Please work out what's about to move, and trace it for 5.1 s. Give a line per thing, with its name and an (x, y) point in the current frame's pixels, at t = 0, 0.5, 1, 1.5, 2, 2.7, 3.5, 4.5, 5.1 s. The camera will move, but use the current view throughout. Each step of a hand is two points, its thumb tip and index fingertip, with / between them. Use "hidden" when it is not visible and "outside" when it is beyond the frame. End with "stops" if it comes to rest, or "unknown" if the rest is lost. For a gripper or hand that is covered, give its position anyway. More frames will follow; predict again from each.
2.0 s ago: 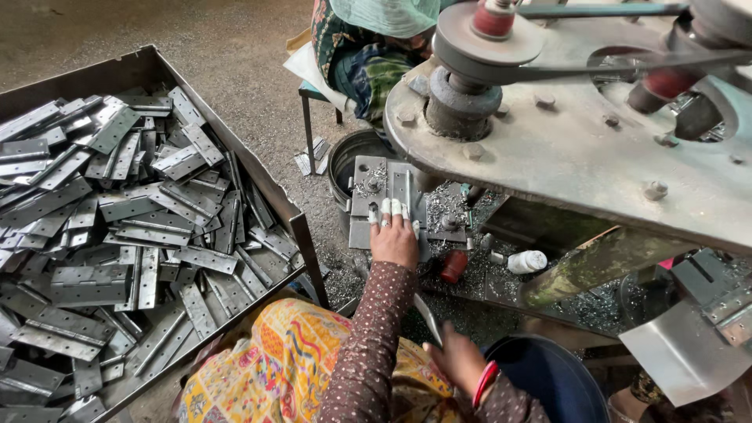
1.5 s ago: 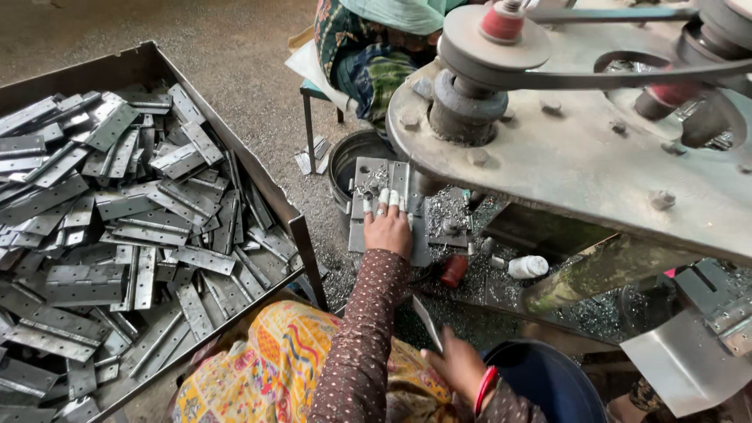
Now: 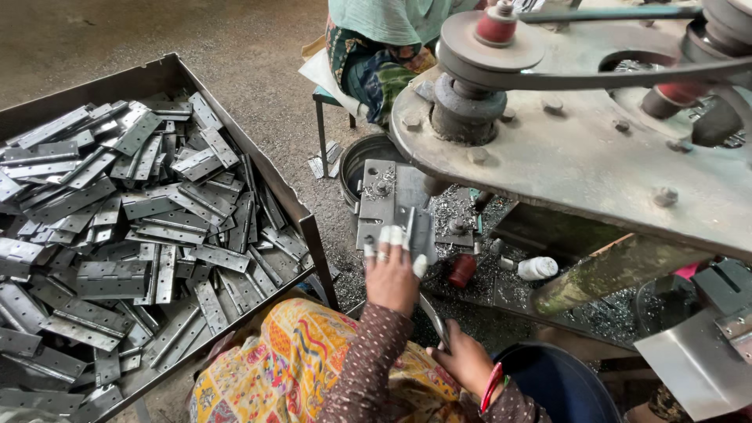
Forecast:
steel drill feed lever: (435, 321) (434, 332) (433, 329) (432, 322) (429, 334) (437, 322) (457, 316) (469, 320) (469, 322)
steel hinge: (409, 233) (413, 228) (413, 212) (412, 196) (415, 205) (417, 185) (409, 191) stops
left hand: (405, 261)/(399, 236) (413, 258)/(408, 239) (410, 251)/(405, 238) (413, 235)/(408, 225) (411, 239)/(408, 231) (412, 223)/(410, 218) (337, 256)/(327, 242) (224, 313)/(203, 304) (229, 313)/(202, 311)
right hand: (430, 349)/(447, 328) (429, 359)/(447, 335) (428, 360)/(448, 339) (428, 347)/(444, 330) (423, 356)/(442, 336) (434, 351)/(453, 324) (455, 350)/(454, 329) (453, 345)/(470, 334) (453, 344)/(472, 336)

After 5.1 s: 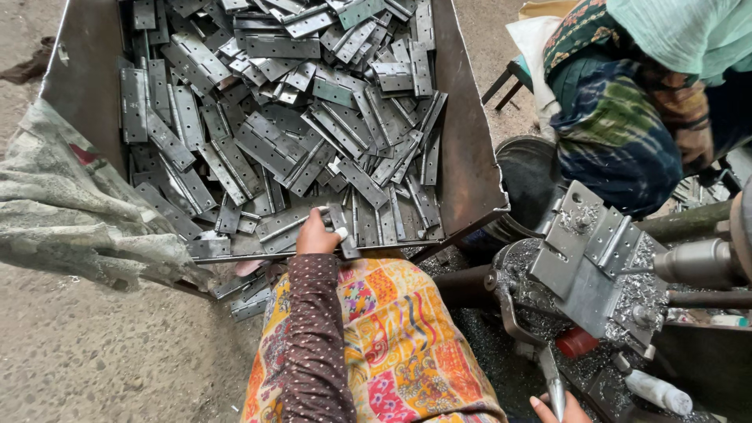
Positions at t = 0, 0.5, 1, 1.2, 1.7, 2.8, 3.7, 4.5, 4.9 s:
steel drill feed lever: (551, 378) (549, 373) (554, 375) (554, 374) (551, 369) (532, 361) (507, 353) (505, 361) (495, 360)
steel hinge: (613, 242) (613, 242) (613, 242) (613, 242) (613, 242) (613, 242) (620, 210) hidden hidden
steel hinge: hidden hidden (323, 209) (324, 208) (325, 202) (600, 300) (592, 256) (609, 256) (608, 238)
left hand: (344, 231)/(320, 213) (360, 266)/(362, 232) (310, 203)/(312, 185) (322, 223)/(324, 196) (319, 210)/(322, 204) (589, 334)/(574, 294) (569, 274)/(568, 257) (567, 287)/(566, 273) (571, 264)/(567, 255)
right hand: (526, 388)/(542, 390) (528, 387)/(541, 387) (528, 388)/(541, 389) (530, 387)/(542, 389) (529, 380)/(540, 379) (513, 393)/(545, 380) (495, 375)/(516, 367) (491, 380)/(517, 371) (482, 375)/(505, 367)

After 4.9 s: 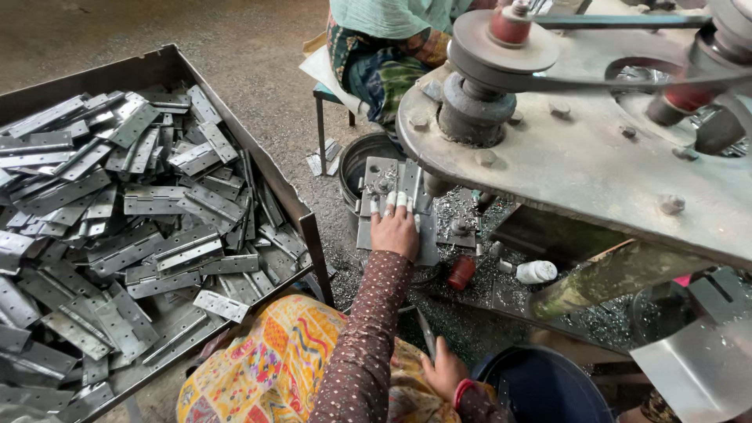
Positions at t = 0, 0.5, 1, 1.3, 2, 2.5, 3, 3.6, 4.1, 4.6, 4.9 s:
steel drill feed lever: (427, 333) (430, 314) (430, 313) (438, 321) (433, 316) (433, 326) (433, 326) (439, 326) (459, 317) (449, 320) (442, 321)
steel hinge: (415, 188) (419, 253) (393, 226) (398, 224) (414, 223) (415, 213) (418, 196) (416, 189) stops
steel hinge: hidden hidden hidden hidden hidden hidden hidden hidden (108, 321) (148, 311) (301, 254)
left hand: (409, 222)/(407, 217) (410, 281)/(409, 262) (415, 239)/(416, 220) (408, 242)/(387, 226) (411, 251)/(407, 239) (413, 244)/(409, 233) (414, 239)/(412, 228) (407, 244)/(404, 230) (172, 324)/(126, 322) (151, 330)/(125, 328) (279, 268)/(263, 247)
right hand: (420, 353)/(438, 333) (440, 330)/(453, 310) (437, 334)/(449, 314) (434, 344)/(451, 314) (434, 350)/(454, 327) (430, 352)/(452, 330) (431, 356)/(450, 334) (431, 357)/(445, 337) (431, 331)/(448, 322) unknown

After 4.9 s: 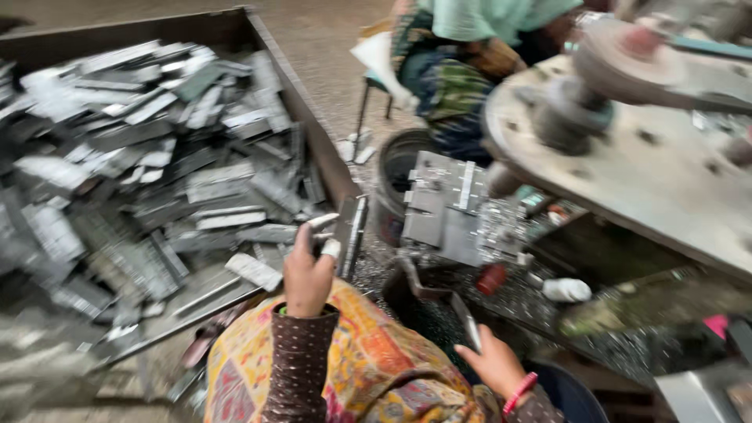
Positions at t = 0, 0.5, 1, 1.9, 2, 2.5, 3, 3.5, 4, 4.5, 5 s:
steel drill feed lever: (466, 323) (461, 320) (460, 319) (451, 329) (452, 329) (451, 326) (449, 330) (448, 330) (465, 322) stops
steel hinge: (351, 235) (466, 238) (460, 228) (463, 225) (464, 225) (463, 207) (468, 198) (466, 186) (470, 244) (442, 233) (469, 228)
left hand: (328, 246)/(314, 223) (459, 276)/(453, 256) (455, 250)/(449, 237) (457, 247)/(453, 233) (458, 251)/(453, 237) (454, 243)/(450, 232) (459, 234)/(455, 221) (454, 219)/(452, 211) (461, 273)/(457, 255) (479, 242)/(475, 228) (469, 262)/(458, 234)
right hand: (460, 346)/(479, 340) (451, 345)/(470, 333) (451, 344)/(472, 334) (442, 352)/(462, 334) (446, 353)/(468, 334) (444, 354)/(465, 334) (443, 352)/(463, 334) (444, 352)/(460, 337) (457, 341)/(476, 328) (456, 342)/(472, 334) (456, 345)/(476, 326)

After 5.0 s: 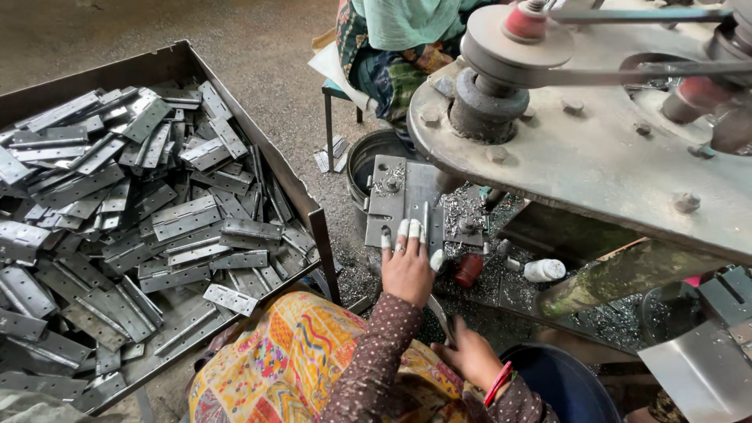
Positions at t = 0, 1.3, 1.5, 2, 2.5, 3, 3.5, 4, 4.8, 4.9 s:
steel drill feed lever: (441, 317) (436, 321) (434, 327) (436, 321) (433, 332) (451, 318) (454, 318) (457, 317) (435, 314) (434, 314)
steel hinge: (424, 228) (424, 196) (423, 195) (421, 182) (422, 188) stops
steel hinge: hidden hidden hidden hidden hidden hidden (102, 322) (124, 318) (398, 235) (399, 235)
left hand: (431, 262)/(417, 235) (421, 226)/(416, 212) (421, 239)/(416, 225) (421, 221)/(417, 216) (420, 220)/(416, 213) (330, 255)/(322, 234) (146, 328)/(137, 327) (136, 336)/(120, 340) (413, 266)/(407, 245) (414, 268)/(397, 243)

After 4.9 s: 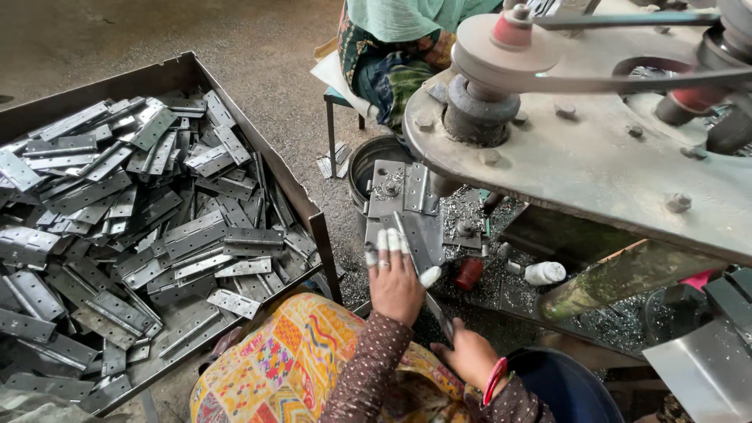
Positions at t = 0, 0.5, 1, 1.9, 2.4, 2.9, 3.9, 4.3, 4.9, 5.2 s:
steel drill feed lever: (439, 317) (437, 319) (439, 316) (440, 327) (436, 327) (443, 314) (440, 316) (439, 328) (435, 322) (430, 334)
steel hinge: (422, 189) (418, 178) (416, 168) hidden hidden hidden hidden hidden hidden hidden
steel hinge: (403, 239) (419, 225) (419, 214) (424, 201) (425, 184) (427, 247) (422, 223) (423, 228) (415, 216) (414, 214)
left hand: (418, 271)/(401, 247) (419, 247)/(412, 230) (418, 243)/(413, 233) (418, 236)/(414, 221) (419, 220)/(414, 214) (418, 274)/(417, 257) (426, 255)/(417, 242) (419, 259)/(414, 247) (415, 245)/(411, 236) (412, 240)/(408, 232)

